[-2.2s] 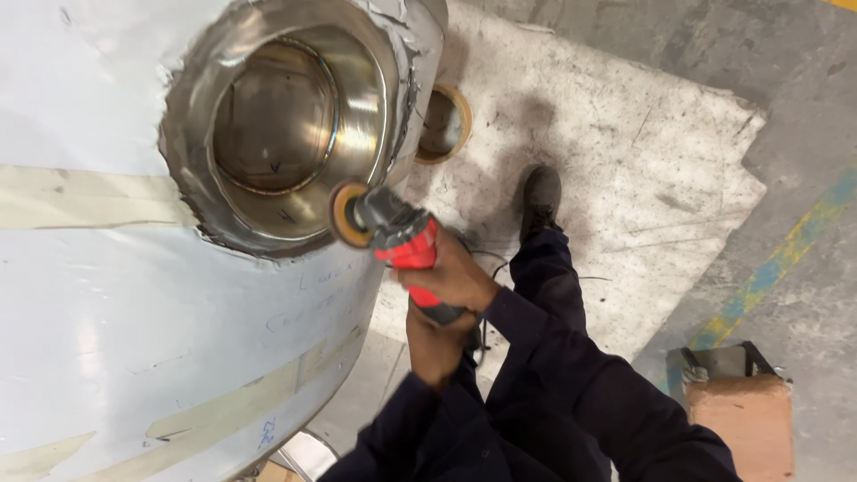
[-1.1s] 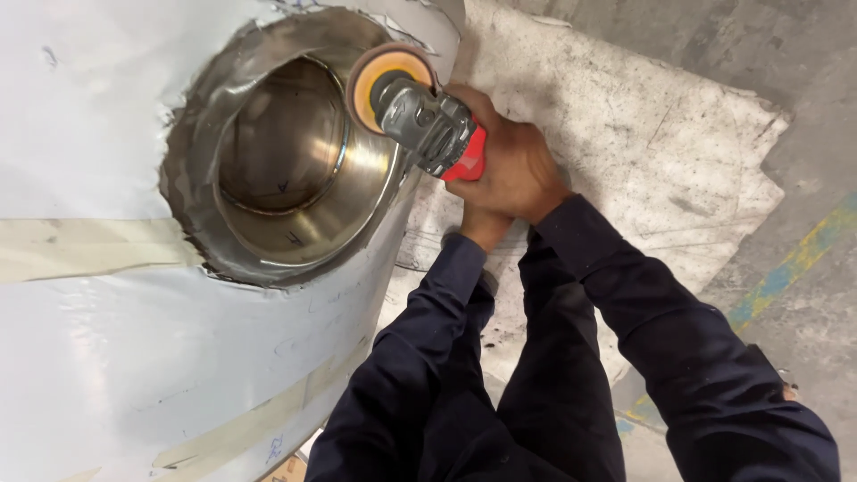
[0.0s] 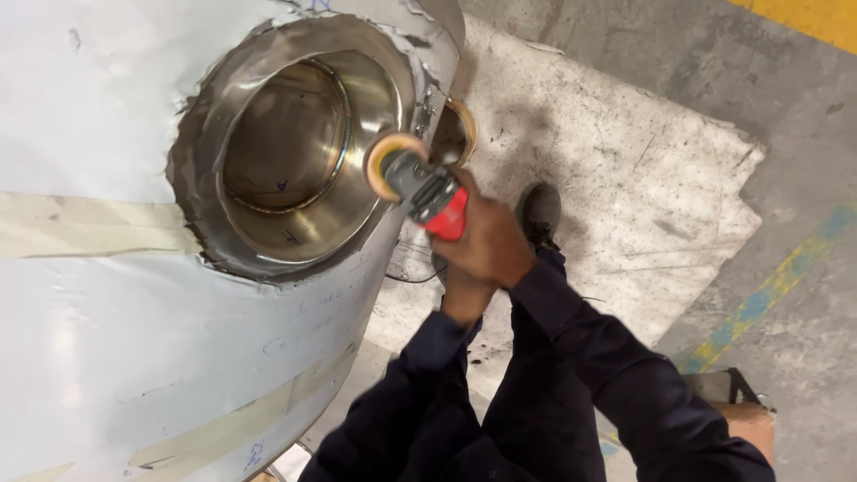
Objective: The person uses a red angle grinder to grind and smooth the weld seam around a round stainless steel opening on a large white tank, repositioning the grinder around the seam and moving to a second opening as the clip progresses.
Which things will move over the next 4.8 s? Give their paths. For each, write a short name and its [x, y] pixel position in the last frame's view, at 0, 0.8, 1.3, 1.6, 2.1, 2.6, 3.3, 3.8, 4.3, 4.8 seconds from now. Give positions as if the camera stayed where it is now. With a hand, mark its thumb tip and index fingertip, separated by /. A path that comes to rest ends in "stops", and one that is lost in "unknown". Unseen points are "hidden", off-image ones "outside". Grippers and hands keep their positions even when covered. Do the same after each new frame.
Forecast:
red angle grinder: [434, 198] [422, 163] [416, 263] [423, 242] [427, 144] [415, 138] [391, 259] [423, 165] [418, 130] [388, 218]
left hand: [508, 259]/[492, 228] [510, 225]/[500, 200] [496, 323]/[474, 300] [477, 329]/[474, 298] [471, 227]/[465, 185] [488, 203]/[468, 166] [454, 334]/[451, 319] [488, 234]/[481, 202] [504, 199]/[494, 167] [471, 291]/[459, 273]
right hand: [431, 241]/[443, 170] [435, 206]/[436, 125] [411, 307]/[402, 245] [407, 278]/[429, 214] [409, 177]/[442, 105] [408, 170]/[424, 94] [376, 300]/[380, 232] [412, 198]/[436, 126] [414, 148]/[426, 73] [376, 260]/[374, 196]

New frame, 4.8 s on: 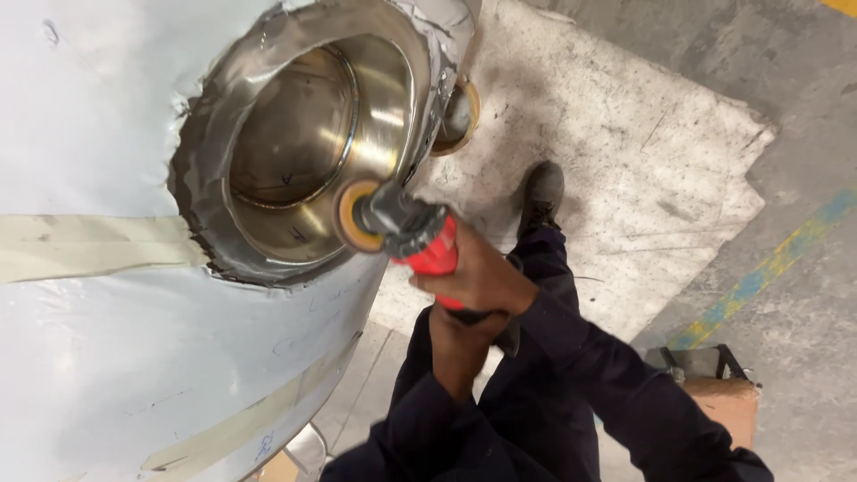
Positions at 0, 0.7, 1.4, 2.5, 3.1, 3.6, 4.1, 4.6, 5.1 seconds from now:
red angle grinder: [422, 240] [467, 163] [437, 194] [467, 211] [414, 326] [446, 232] [405, 328] [461, 258] [421, 309]
left hand: [506, 316]/[492, 295] [504, 248]/[496, 227] [500, 265]/[494, 237] [530, 312]/[527, 273] [480, 388]/[470, 381] [502, 326]/[499, 290] [465, 403]/[457, 379] [511, 352]/[507, 339] [478, 389]/[474, 376]
right hand: [414, 291]/[410, 220] [449, 204]/[481, 132] [434, 243]/[445, 167] [455, 256]/[483, 187] [405, 367]/[401, 303] [437, 284]/[456, 216] [393, 369]/[392, 311] [446, 309]/[456, 258] [411, 358]/[411, 298]

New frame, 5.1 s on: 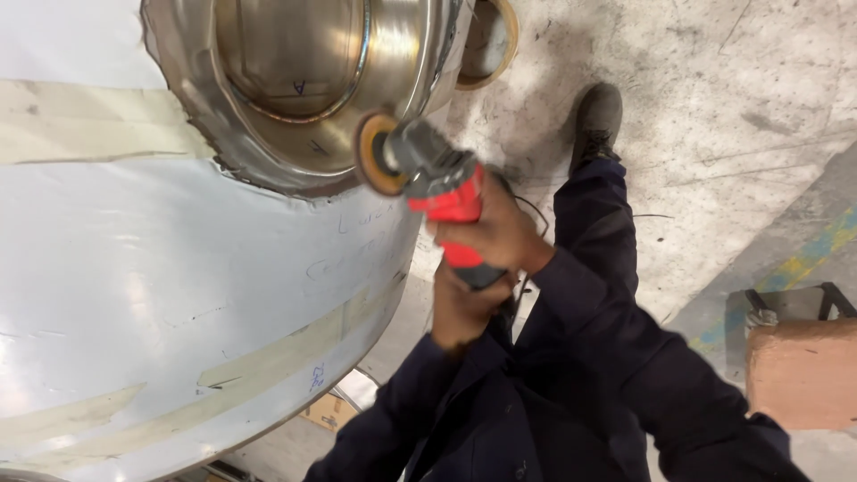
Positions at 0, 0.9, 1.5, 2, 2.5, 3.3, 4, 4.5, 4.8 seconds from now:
red angle grinder: [443, 189] [457, 178] [412, 267] [463, 186] [409, 290] [459, 185] [469, 231] [671, 39] [615, 16]
left hand: [511, 277]/[506, 265] [520, 265]/[512, 254] [474, 345]/[451, 312] [518, 274]/[509, 249] [472, 367]/[449, 335] [511, 291]/[499, 247] [527, 334]/[477, 283] [742, 205]/[728, 148] [767, 170]/[775, 96]
right hand: [432, 233]/[431, 173] [451, 228]/[462, 150] [402, 319]/[400, 248] [452, 231]/[464, 164] [406, 337]/[398, 271] [437, 226]/[458, 177] [456, 284]/[448, 231] [626, 102]/outside [603, 90]/outside

